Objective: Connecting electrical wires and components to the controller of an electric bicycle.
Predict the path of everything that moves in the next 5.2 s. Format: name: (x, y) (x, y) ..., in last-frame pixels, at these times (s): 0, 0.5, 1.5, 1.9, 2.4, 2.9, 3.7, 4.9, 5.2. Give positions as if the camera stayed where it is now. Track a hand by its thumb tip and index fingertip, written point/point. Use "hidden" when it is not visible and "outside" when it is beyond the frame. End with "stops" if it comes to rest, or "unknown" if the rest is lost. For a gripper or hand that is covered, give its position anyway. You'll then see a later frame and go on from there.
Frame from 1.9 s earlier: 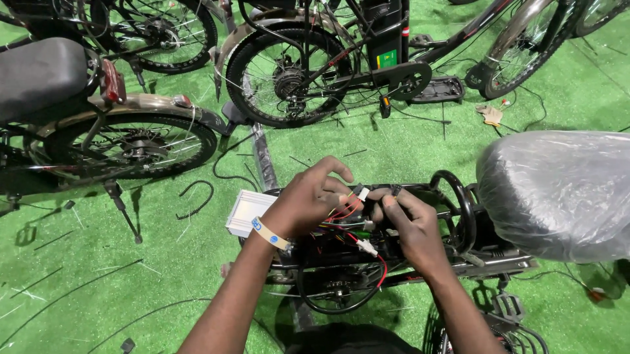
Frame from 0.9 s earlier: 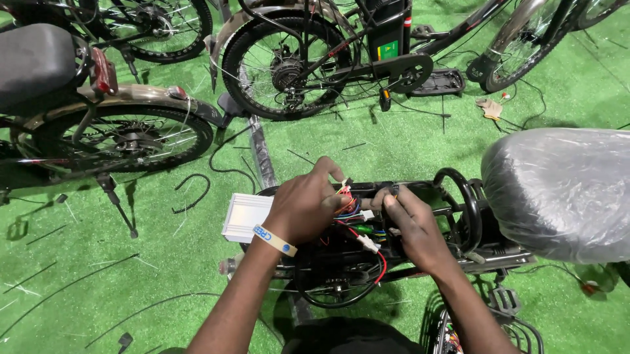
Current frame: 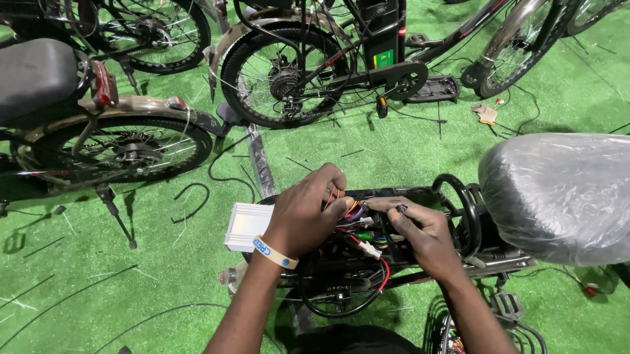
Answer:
silver controller box with coloured wires: (252, 227) (255, 227) (272, 229) (270, 229) (268, 229) (265, 229) stops
thin black cable with small connector: (402, 208) (395, 206) (403, 207) (381, 208) (378, 207) (376, 210) (377, 208) (371, 218) (370, 214)
left hand: (348, 205)/(340, 190) (356, 210)/(346, 206) (371, 219)/(364, 211) (366, 216)/(370, 211) (364, 213)/(367, 213) (364, 213)/(363, 213) (357, 216)/(361, 210) (358, 213)/(363, 212) (362, 213)/(363, 211)
right hand: (388, 210)/(370, 206) (385, 208)/(368, 199) (377, 211)/(370, 207) (403, 205)/(375, 192) (389, 211)/(379, 190) (382, 215)/(380, 207) (389, 210)/(383, 211) (379, 215)/(381, 227) (380, 213)/(383, 225)

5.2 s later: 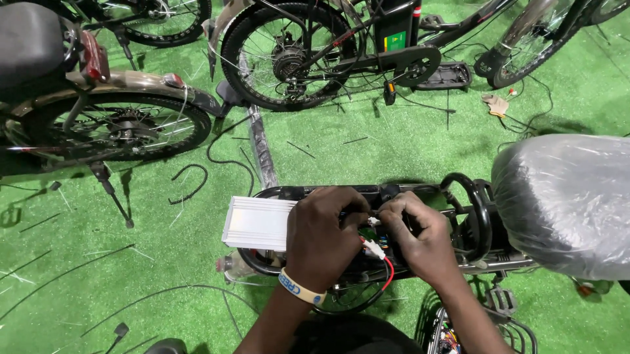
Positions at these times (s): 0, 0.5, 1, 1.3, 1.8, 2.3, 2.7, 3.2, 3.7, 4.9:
silver controller box with coloured wires: (259, 223) (264, 220) (269, 215) (252, 220) (275, 222) (277, 223) (284, 230) (276, 238) (308, 261) (317, 259)
thin black cable with small connector: (374, 213) (376, 216) (378, 192) (361, 190) (384, 174) (381, 180) (365, 191) hidden hidden hidden
left hand: (366, 213)/(368, 212) (368, 214)/(372, 214) (345, 180)/(348, 177) (318, 175)/(315, 167) (369, 218)/(365, 201) (373, 209)/(356, 214) (375, 208)/(362, 212) (375, 221)/(362, 220) (382, 257)/(378, 247) (398, 270)/(394, 251)
right hand: (385, 212)/(387, 225) (380, 214)/(378, 220) (389, 209)/(392, 190) (376, 213)/(374, 201) (394, 183)/(398, 173) (376, 192)/(374, 183) (371, 210)/(371, 192) (408, 279)/(408, 254) (434, 319)/(432, 304) (450, 290)/(460, 271)

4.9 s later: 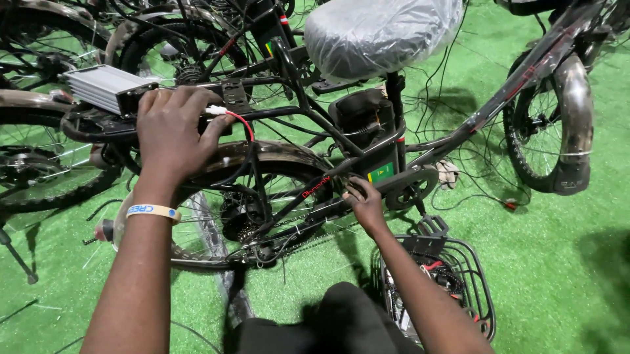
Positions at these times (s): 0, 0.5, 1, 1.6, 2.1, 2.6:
black wire basket of parts: (433, 293) (433, 293) (422, 292) (438, 292) (550, 294) (533, 286)
red-handled scissors: hidden hidden (454, 326) (568, 333) stops
left hand: (226, 118)/(215, 100) (336, 213)/(336, 207) (391, 283)/(380, 275) (402, 283)/(393, 277) (517, 256)/(501, 242) (519, 242)/(508, 238)
right hand: (345, 194)/(351, 177) (467, 270)/(483, 268) (454, 335)/(479, 330) (485, 311)/(487, 313) outside/(622, 339) (598, 317)/(586, 328)

